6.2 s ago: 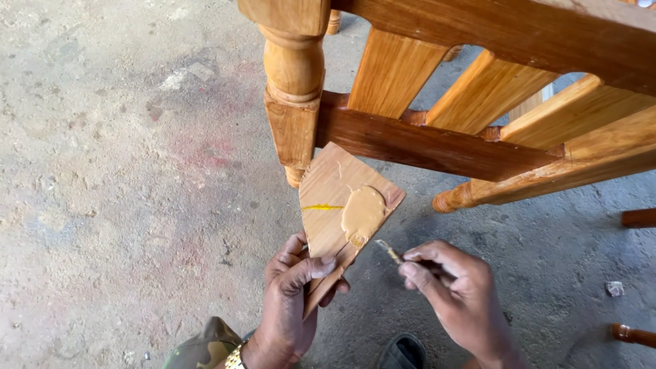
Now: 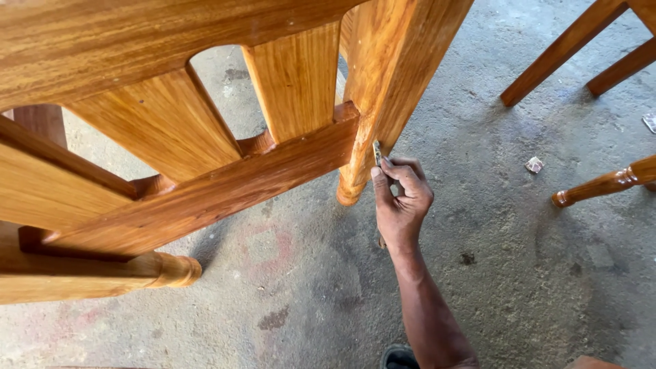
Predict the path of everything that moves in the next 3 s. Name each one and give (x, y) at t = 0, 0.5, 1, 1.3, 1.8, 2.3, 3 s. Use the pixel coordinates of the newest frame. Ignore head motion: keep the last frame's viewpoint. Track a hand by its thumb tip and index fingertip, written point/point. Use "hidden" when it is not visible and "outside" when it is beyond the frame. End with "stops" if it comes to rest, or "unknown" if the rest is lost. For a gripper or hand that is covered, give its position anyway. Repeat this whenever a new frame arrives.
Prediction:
small chisel with wooden handle: (388, 184) (391, 185) (334, 286) outside (265, 368) (269, 339) (253, 362)
right hand: (374, 169)/(379, 167) (379, 170)/(384, 167) (313, 270)/(308, 264) outside outside/(243, 366) (249, 351)/(236, 340) (229, 368)/(203, 361)

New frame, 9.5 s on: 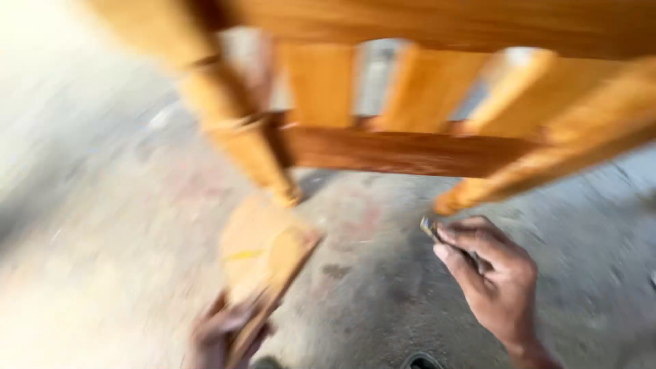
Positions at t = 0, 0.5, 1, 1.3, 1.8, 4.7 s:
small chisel with wooden handle: (466, 256) (351, 291) (372, 325) (383, 290) (375, 291) (482, 237)
left hand: (256, 340)/(269, 305) (253, 314)/(264, 279) (250, 319)/(257, 280) (251, 320)/(253, 278) (259, 324)/(259, 278) unknown
right hand: (442, 247)/(441, 231) (326, 290)/(323, 280) (346, 291)/(337, 298) (351, 283)/(343, 265) (344, 286)/(340, 274) (486, 229)/(495, 224)

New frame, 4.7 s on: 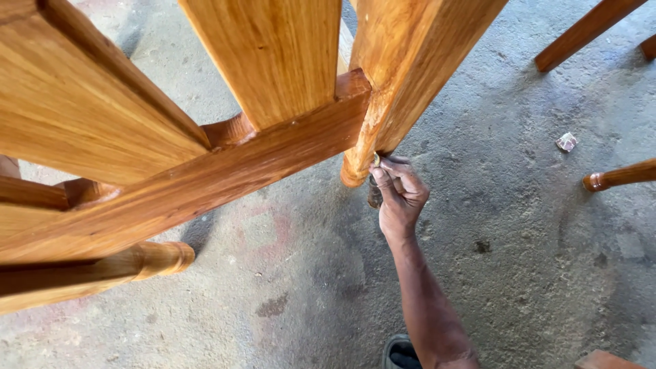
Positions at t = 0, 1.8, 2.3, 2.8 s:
small chisel with wooden handle: (376, 182) (391, 183) (394, 181) (340, 294)
right hand: (377, 172)/(381, 163) (378, 173)/(382, 166) (380, 171)/(385, 168) (316, 266)/(306, 260)

